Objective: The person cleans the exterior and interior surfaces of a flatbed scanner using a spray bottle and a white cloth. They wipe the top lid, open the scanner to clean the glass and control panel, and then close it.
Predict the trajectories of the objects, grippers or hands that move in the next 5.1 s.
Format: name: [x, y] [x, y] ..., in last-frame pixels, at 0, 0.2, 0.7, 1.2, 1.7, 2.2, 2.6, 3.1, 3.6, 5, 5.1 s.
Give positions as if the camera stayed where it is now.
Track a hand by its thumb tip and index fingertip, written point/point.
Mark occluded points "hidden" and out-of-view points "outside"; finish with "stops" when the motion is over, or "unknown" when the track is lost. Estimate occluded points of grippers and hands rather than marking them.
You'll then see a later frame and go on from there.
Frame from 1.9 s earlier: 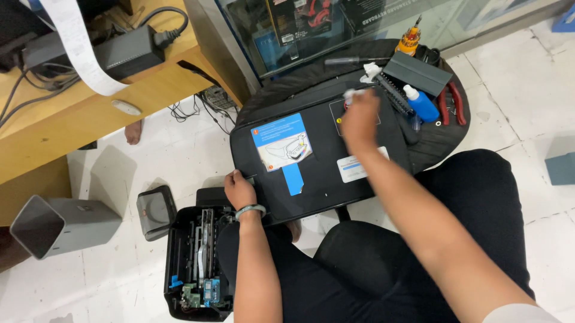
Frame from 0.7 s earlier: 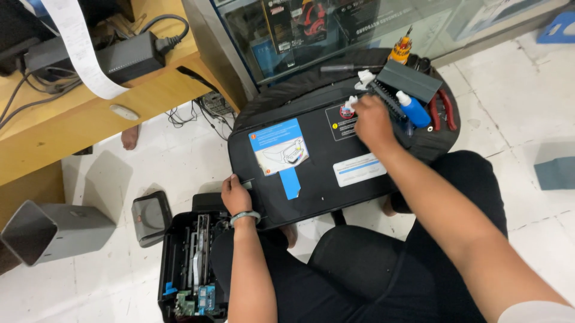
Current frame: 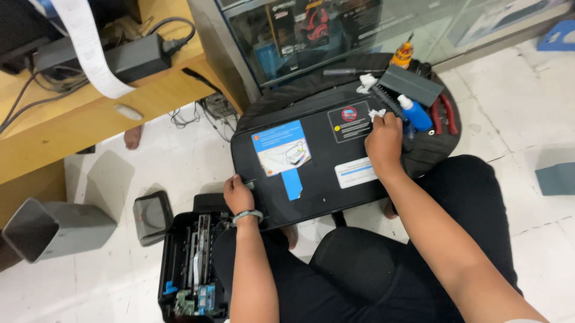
small crumpled white tissue: [376, 114] [344, 116] [287, 148] [269, 131] [263, 127] [259, 158] [256, 148] [278, 128] [292, 169] [299, 165] [298, 180]
right hand: [379, 123]/[375, 120] [350, 127]/[346, 120] [297, 157]/[290, 160] [281, 135]/[275, 139] [276, 133]/[272, 134] [274, 157]/[270, 164] [271, 152]/[266, 155] [294, 130]/[287, 135] [306, 161]/[300, 170] [307, 163]/[302, 169] [306, 176]/[305, 184]

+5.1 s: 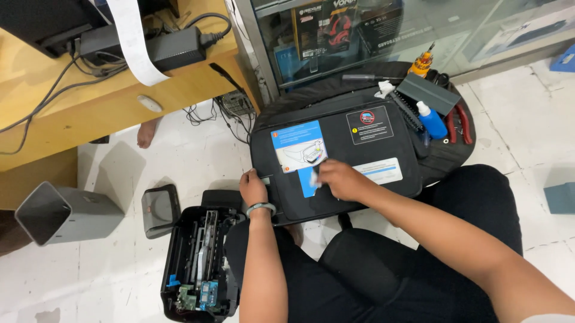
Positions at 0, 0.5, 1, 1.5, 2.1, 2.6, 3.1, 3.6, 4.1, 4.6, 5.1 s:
small crumpled white tissue: [314, 179] [345, 191] [342, 202] [350, 190] [444, 147] [441, 148] [439, 150] stops
blue spray bottle: [432, 122] [432, 122] [432, 122] [432, 122] [432, 122] [430, 118] [411, 122] [297, 174] [401, 162] [439, 131] [430, 124]
left hand: [252, 169]/[254, 169] [284, 179]/[273, 165] [335, 202]/[334, 190] [348, 196]/[346, 196] [310, 177]/[317, 169] [233, 181]/[231, 171] [246, 179]/[252, 172] [248, 176]/[252, 171] [249, 177]/[253, 173] stops
right hand: [321, 177]/[319, 185] [349, 192]/[345, 184] [339, 203]/[335, 196] [346, 188]/[346, 179] [442, 146]/[450, 144] [422, 124]/[441, 104] [401, 126]/[415, 93] [294, 173]/[282, 155] [394, 164]/[398, 138] [430, 134]/[455, 107] [420, 132]/[463, 100]

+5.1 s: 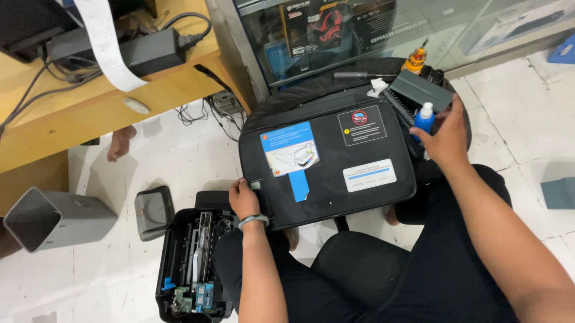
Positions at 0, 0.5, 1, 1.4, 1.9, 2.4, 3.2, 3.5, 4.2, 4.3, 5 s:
white wiping cloth: [377, 87] [377, 86] [375, 82] [369, 78] [374, 64] [330, 105] [319, 103] [256, 121] [377, 88] [369, 87] [319, 110]
blue spray bottle: [423, 122] [411, 122] stops
right hand: [414, 130]/[457, 97] [383, 80]/[385, 73] [375, 66]/[375, 68] [378, 93]/[381, 81] [381, 59]/[383, 53] [335, 111]/[343, 102] [322, 115]/[317, 110] [256, 133]/[255, 128] [373, 102]/[372, 105] [360, 104]/[359, 107] [326, 113]/[322, 113]

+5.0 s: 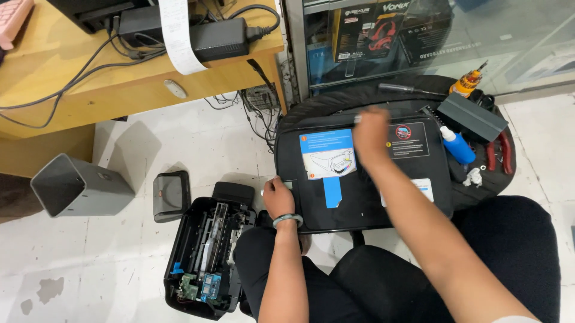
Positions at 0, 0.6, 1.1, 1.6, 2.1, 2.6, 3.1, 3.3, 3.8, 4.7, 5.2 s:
white wiping cloth: [358, 119] [290, 146] [310, 164] [303, 157] [309, 211] [318, 219] [312, 191] [328, 224] [328, 177] [350, 212] [369, 218]
right hand: [364, 123]/[361, 123] [299, 149]/[292, 152] [317, 169]/[311, 172] [306, 157]/[302, 160] [317, 219]/[320, 221] [321, 227]/[324, 229] [318, 199]/[315, 202] [336, 229]/[331, 235] [336, 184]/[330, 187] [360, 219]/[357, 222] [381, 224]/[374, 228]

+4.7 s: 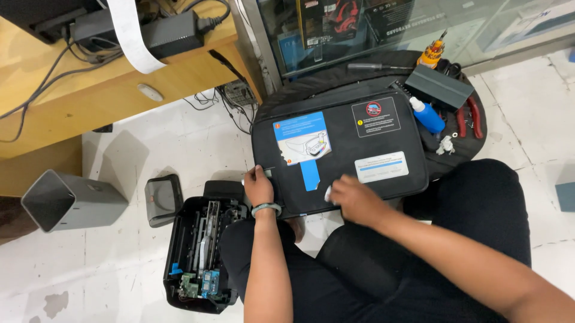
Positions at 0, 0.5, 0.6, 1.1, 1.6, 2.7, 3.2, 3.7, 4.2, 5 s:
white wiping cloth: [329, 194] [347, 198] [355, 182] [290, 177] [265, 156] hidden [258, 155] hidden hidden [253, 140]
left hand: [258, 166]/[258, 168] [257, 165]/[257, 168] [256, 165]/[256, 168] [242, 167]/[258, 166] [237, 169]/[262, 165] [231, 173]/[261, 167] [228, 170]/[261, 164] [245, 161]/[260, 162] [239, 165]/[259, 165] [224, 170]/[258, 166]
right hand: [339, 200]/[336, 203] [359, 202]/[352, 207] [366, 184]/[361, 190] [296, 179]/[297, 183] [271, 160]/[269, 163] [276, 211]/[275, 216] [265, 155]/[263, 161] [279, 212]/[285, 212] [272, 126]/[274, 128] [254, 142]/[259, 148]

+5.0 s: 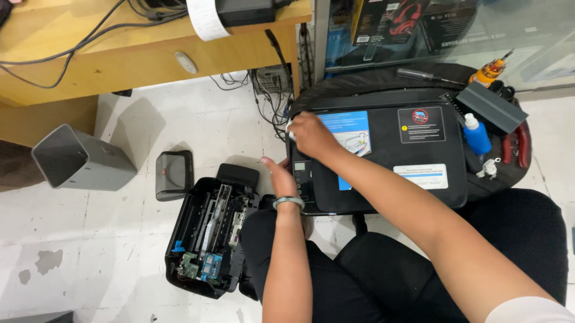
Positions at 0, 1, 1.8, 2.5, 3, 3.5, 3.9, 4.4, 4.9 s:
white wiping cloth: [291, 131] hidden [343, 248] [474, 188] hidden hidden hidden hidden [501, 143]
blue spray bottle: [477, 135] [477, 135] [477, 135] [477, 135] [473, 135] [493, 129] [482, 127] [480, 130] [485, 133]
black scanner lid with stickers: [385, 159] [385, 159] [385, 159] [385, 159] [397, 160] [410, 97] [390, 54] [407, 54] [407, 54]
left hand: [262, 157]/[292, 158] [280, 155]/[291, 158] [299, 170]/[283, 152] [312, 182]/[304, 181] [303, 174]/[298, 166] [308, 106]/[303, 99] [298, 55]/[286, 54] [300, 93]/[295, 85] [290, 139]/[283, 132]
right hand: [292, 133]/[296, 140] [302, 152]/[304, 157] [351, 243]/[334, 245] [479, 192]/[472, 179] [489, 150]/[482, 133] [481, 143]/[495, 139] [471, 138]/[492, 136] [474, 138]/[492, 133] [489, 137]/[508, 125]

